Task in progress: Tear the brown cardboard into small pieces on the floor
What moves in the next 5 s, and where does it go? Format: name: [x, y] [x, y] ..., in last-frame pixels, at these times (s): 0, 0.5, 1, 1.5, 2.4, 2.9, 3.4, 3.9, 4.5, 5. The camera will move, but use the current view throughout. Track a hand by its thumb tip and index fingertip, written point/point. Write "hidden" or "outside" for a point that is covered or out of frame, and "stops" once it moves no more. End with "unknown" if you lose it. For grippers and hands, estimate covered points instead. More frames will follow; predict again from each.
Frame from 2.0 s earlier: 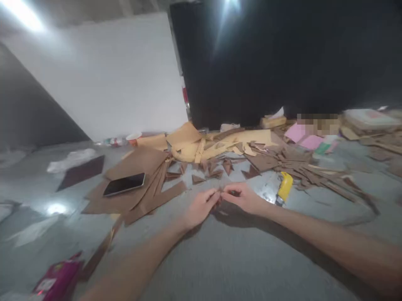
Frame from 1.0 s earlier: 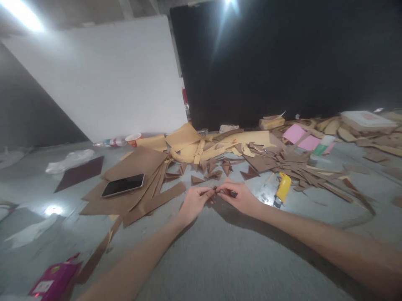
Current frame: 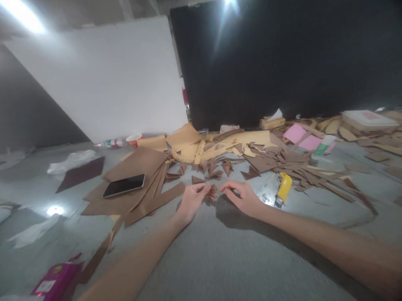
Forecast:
narrow brown cardboard scrap: [215, 176] [215, 176] [215, 176] [215, 176] [214, 175] [220, 186] [221, 188] hidden hidden hidden
left hand: [213, 184]/[215, 192] [218, 190]/[217, 201] [218, 191]/[216, 202] [218, 192]/[217, 203] [215, 190]/[215, 183] [214, 197]/[220, 193] [216, 189]/[215, 197] [218, 193]/[220, 195] stops
right hand: [224, 190]/[221, 194] [219, 194]/[224, 200] [221, 191]/[226, 197] [219, 192]/[224, 198] [221, 182]/[217, 184] [222, 187]/[224, 193] [224, 184]/[228, 191] [222, 189]/[225, 195] [224, 188]/[222, 190] [223, 190]/[218, 192]

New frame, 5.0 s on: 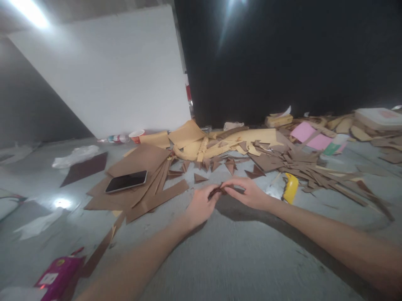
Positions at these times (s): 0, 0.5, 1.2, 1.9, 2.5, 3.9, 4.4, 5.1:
left hand: [221, 192]/[224, 192] [218, 192]/[221, 193] [221, 195]/[221, 188] [221, 191]/[221, 185] [219, 187]/[215, 188] [221, 192]/[219, 191] [221, 195]/[221, 194] [222, 196]/[222, 195]
right hand: [226, 188]/[221, 190] [228, 185]/[223, 189] [227, 186]/[224, 188] [226, 186]/[224, 182] [226, 187]/[222, 188] [224, 188]/[225, 189] [224, 190]/[222, 194] [224, 191]/[224, 194]

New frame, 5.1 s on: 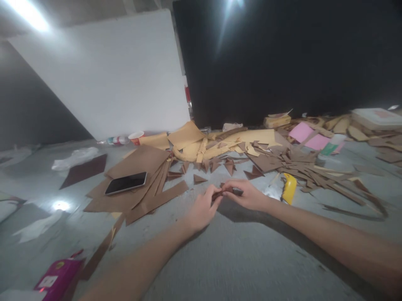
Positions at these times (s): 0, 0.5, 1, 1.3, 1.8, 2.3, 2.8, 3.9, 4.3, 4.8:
left hand: [221, 197]/[221, 196] [220, 196]/[220, 194] [222, 198]/[221, 193] [222, 193]/[219, 187] [220, 187]/[220, 189] [219, 187]/[220, 180] [220, 191]/[222, 187] stops

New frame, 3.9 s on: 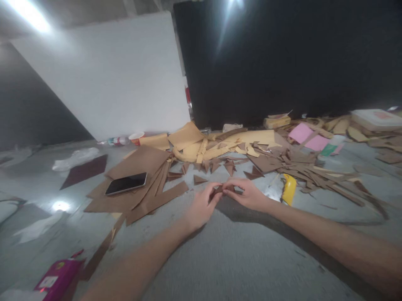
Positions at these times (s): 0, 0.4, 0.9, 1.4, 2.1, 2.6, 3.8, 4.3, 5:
brown cardboard triangle: [199, 180] [199, 180] [199, 180] [199, 180] [199, 180] [199, 180] [202, 179] [208, 184] hidden
left hand: [221, 193]/[222, 188] [220, 193]/[222, 187] [220, 194]/[223, 188] [220, 191]/[220, 187] [220, 193]/[221, 187] [221, 193]/[222, 188] [208, 192]/[205, 177] [211, 193]/[214, 181] [218, 192]/[220, 192]
right hand: [224, 191]/[224, 194] [227, 190]/[226, 193] [225, 194]/[226, 198] [224, 191]/[225, 194] [224, 193]/[225, 196] [224, 192]/[225, 195] [224, 189]/[225, 191] [229, 179]/[230, 181] [231, 181]/[229, 182]

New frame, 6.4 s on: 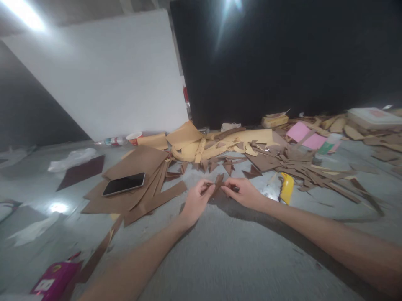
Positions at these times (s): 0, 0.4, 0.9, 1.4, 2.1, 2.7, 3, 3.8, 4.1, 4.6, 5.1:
left hand: [215, 185]/[214, 187] [217, 190]/[216, 189] [219, 191]/[217, 189] [207, 181]/[206, 186] [219, 190]/[219, 198] [215, 185]/[213, 194] [216, 186]/[214, 194] [216, 186]/[214, 195] [218, 188]/[218, 198] [224, 196]/[222, 200] [220, 192]/[219, 196]
right hand: [222, 188]/[229, 195] [222, 190]/[231, 196] [222, 190]/[233, 195] [223, 185]/[232, 193] [221, 196]/[231, 203] [221, 195]/[218, 195] [222, 193]/[219, 196] [220, 199]/[221, 202] [220, 192]/[224, 196] [221, 191]/[222, 189] [221, 188]/[221, 186]

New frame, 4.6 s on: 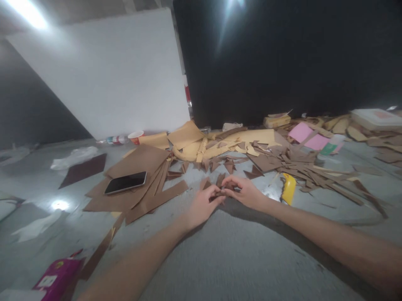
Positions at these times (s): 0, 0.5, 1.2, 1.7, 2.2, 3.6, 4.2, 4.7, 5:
left hand: [225, 196]/[223, 199] [221, 192]/[220, 196] [223, 196]/[223, 193] [221, 192]/[222, 193] [218, 187]/[216, 198] [222, 190]/[220, 201] [223, 195]/[218, 209] [219, 186]/[218, 201] [218, 192]/[220, 195]
right hand: [222, 191]/[223, 189] [222, 188]/[222, 186] [223, 186]/[225, 187] [223, 186]/[226, 188] [224, 187]/[225, 191] [221, 194]/[229, 198] [222, 200]/[232, 208] [223, 187]/[233, 197] [222, 191]/[231, 198]

